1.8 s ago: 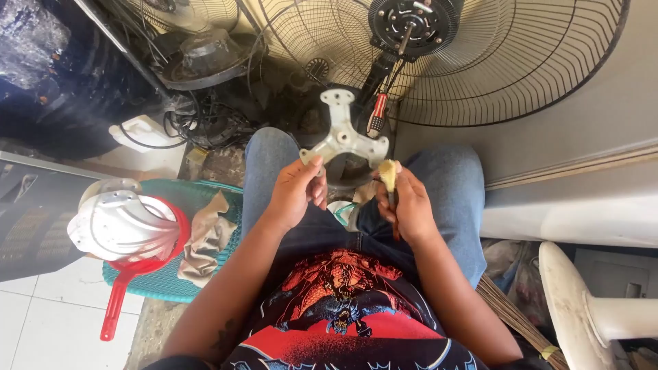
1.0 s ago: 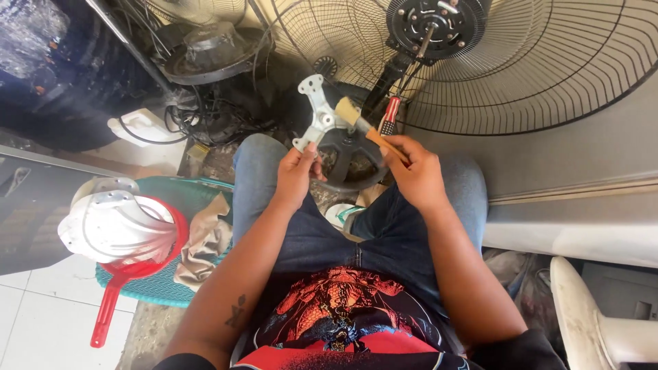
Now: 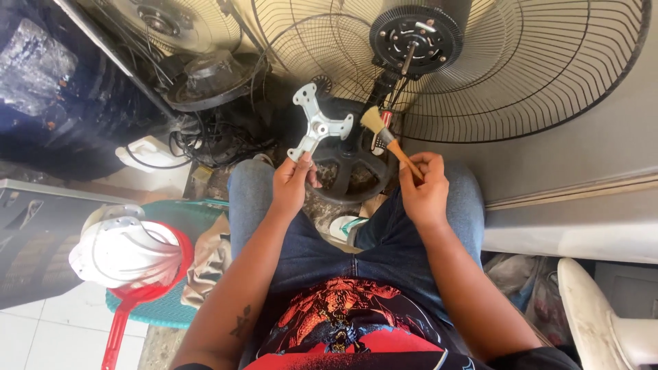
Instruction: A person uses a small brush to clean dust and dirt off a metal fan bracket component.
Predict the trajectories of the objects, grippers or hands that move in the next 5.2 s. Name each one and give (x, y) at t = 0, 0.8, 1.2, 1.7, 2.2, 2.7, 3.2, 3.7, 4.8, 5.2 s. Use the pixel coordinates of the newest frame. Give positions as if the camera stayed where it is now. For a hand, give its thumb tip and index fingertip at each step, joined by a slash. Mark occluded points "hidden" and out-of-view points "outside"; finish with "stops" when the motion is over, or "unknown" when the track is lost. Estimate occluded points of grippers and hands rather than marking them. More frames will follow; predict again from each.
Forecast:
three-armed metal fan bracket: (320, 127) (335, 148) (341, 151) (339, 149) (339, 146) (332, 144) stops
small wooden-handled paintbrush: (392, 144) (365, 168) (357, 172) (358, 167) (372, 150) (371, 148) (358, 158) (364, 154) (360, 164) (377, 151)
left hand: (308, 156)/(316, 172) (321, 171)/(325, 166) (327, 175)/(329, 174) (325, 170)/(322, 185) (323, 167)/(323, 187) (316, 164)/(320, 183) (314, 162)/(319, 180) stops
right hand: (404, 167)/(411, 160) (373, 174)/(372, 167) (366, 177)/(363, 172) (371, 176)/(371, 168) (386, 159)/(384, 154) (380, 166)/(381, 155) (370, 170)/(368, 162) (373, 164)/(373, 158) (370, 168)/(367, 163) (393, 155)/(386, 151)

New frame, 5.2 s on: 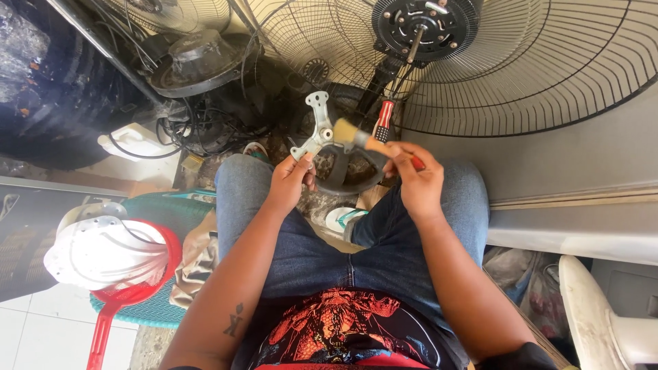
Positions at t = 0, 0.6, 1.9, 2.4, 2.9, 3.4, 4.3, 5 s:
three-armed metal fan bracket: (324, 133) (316, 127) (317, 125) (321, 130) (327, 140) (325, 135) (335, 144) (335, 138)
small wooden-handled paintbrush: (376, 146) (364, 149) (350, 159) (382, 139) (357, 158) (372, 152) (370, 145) (353, 165)
right hand: (394, 150)/(387, 146) (383, 151)/(377, 150) (368, 160)/(361, 157) (399, 151)/(396, 143) (367, 167)/(363, 160) (390, 158)/(380, 154) (386, 157)/(381, 147) (366, 177)/(362, 167)

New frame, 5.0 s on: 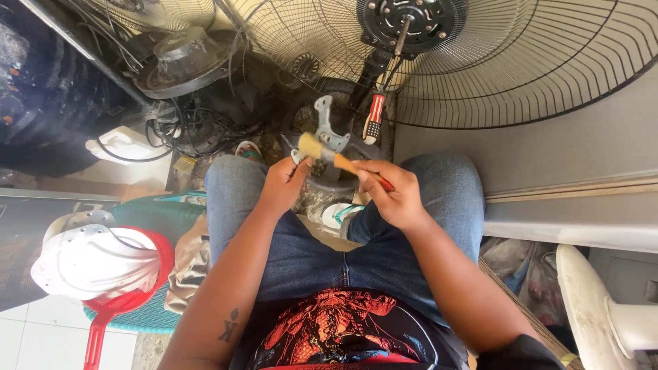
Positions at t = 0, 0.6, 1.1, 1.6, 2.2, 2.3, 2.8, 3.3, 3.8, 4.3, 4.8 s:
three-armed metal fan bracket: (326, 135) (323, 135) (319, 131) (317, 130) (299, 119) (301, 122) (299, 119) (307, 125) (314, 129) (356, 165) (348, 167)
small wooden-handled paintbrush: (344, 162) (353, 154) (349, 157) (338, 171) (373, 136) (357, 143) (364, 141) (369, 139) (387, 126) (375, 152) (365, 139)
left hand: (307, 159)/(308, 179) (306, 161)/(306, 178) (300, 160)/(306, 167) (301, 155)/(306, 173) (286, 148)/(297, 164) (288, 150)/(297, 166) (286, 148)/(296, 163) (292, 153)/(300, 167) (296, 157)/(305, 172) (324, 181)/(320, 181) (334, 191)/(333, 203)
right hand: (358, 174)/(354, 165) (370, 164)/(364, 159) (361, 169)/(357, 162) (344, 177)/(340, 170) (385, 146)/(380, 140) (371, 159)/(366, 152) (381, 157)/(378, 153) (385, 151)/(379, 145) (403, 142)/(396, 135) (386, 157)/(385, 159) (383, 156)/(384, 152)

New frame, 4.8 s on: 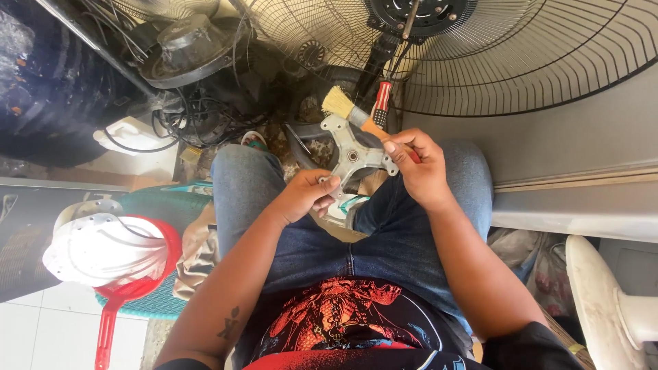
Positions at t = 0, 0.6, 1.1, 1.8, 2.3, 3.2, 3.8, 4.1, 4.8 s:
three-armed metal fan bracket: (353, 155) (305, 118) (300, 116) (310, 119) (314, 119) (319, 123) stops
small wooden-handled paintbrush: (370, 126) (357, 135) (377, 120) (358, 138) (349, 153) (353, 152) (354, 160) (362, 149) (362, 148)
left hand: (339, 180)/(338, 192) (304, 145)/(309, 162) (301, 144)/(310, 156) (308, 147)/(311, 145) (313, 146)/(304, 171) (316, 149)/(306, 170) (319, 151)/(308, 170) (315, 149)/(307, 169) (314, 147)/(304, 170)
right hand: (389, 144)/(390, 140) (373, 155)/(373, 143) (393, 144)/(392, 135) (377, 157)/(373, 148) (356, 167)/(356, 159) (360, 163)/(362, 157) (363, 168)/(363, 163) (376, 162)/(373, 158) (379, 159)/(376, 157)

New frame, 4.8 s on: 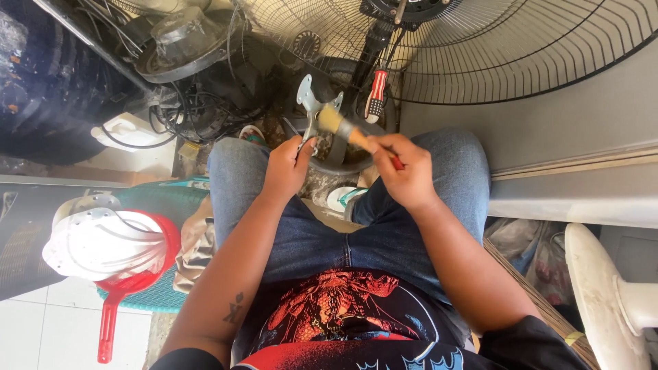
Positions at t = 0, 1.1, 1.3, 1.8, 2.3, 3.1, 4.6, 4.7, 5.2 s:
small wooden-handled paintbrush: (358, 138) (350, 137) (367, 122) (361, 130) (365, 126) (347, 139) (358, 133) (349, 137) (357, 130)
left hand: (311, 138)/(301, 162) (305, 137)/(300, 159) (306, 136)/(299, 161) (308, 136)/(299, 162) (306, 137)/(299, 161) (308, 134)/(301, 159) (314, 140)/(305, 161) (313, 140)/(308, 149) (311, 138)/(302, 162)
right hand: (375, 149)/(373, 146) (368, 151)/(367, 147) (380, 134)/(378, 130) (372, 143)/(371, 139) (373, 141)/(375, 136) (358, 157)/(361, 150) (360, 144)/(364, 137) (355, 153)/(357, 144) (360, 143)/(365, 136)

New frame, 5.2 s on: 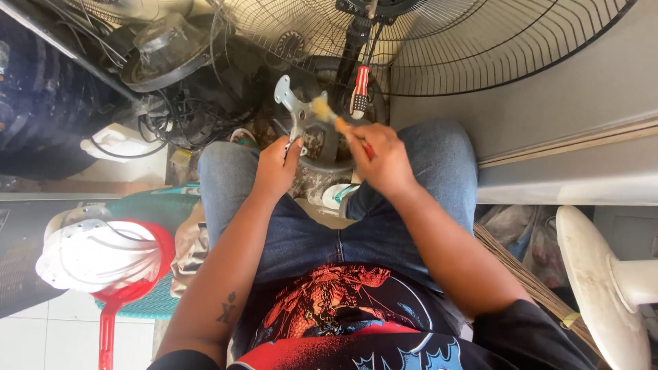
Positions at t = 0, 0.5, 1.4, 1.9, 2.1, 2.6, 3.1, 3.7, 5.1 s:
three-armed metal fan bracket: (300, 114) (303, 114) (306, 114) (312, 119) (319, 120) (317, 121) (304, 115) (302, 113) (298, 109)
small wooden-handled paintbrush: (342, 126) (320, 149) (320, 147) (342, 123) (332, 136) (322, 147) (349, 125) (346, 124) (328, 145)
left hand: (298, 138)/(291, 161) (298, 139)/(297, 154) (300, 144)/(301, 153) (305, 144)/(301, 144) (309, 147)/(305, 153) (306, 147)/(301, 166) (296, 141)/(300, 153) (297, 140)/(298, 156) (297, 138)/(296, 157)
right hand: (346, 139)/(351, 132) (327, 165)/(328, 160) (329, 160)/(328, 155) (352, 140)/(354, 134) (342, 152)/(343, 144) (333, 159)/(334, 152) (354, 141)/(359, 134) (352, 139)/(354, 133) (339, 155)/(337, 150)

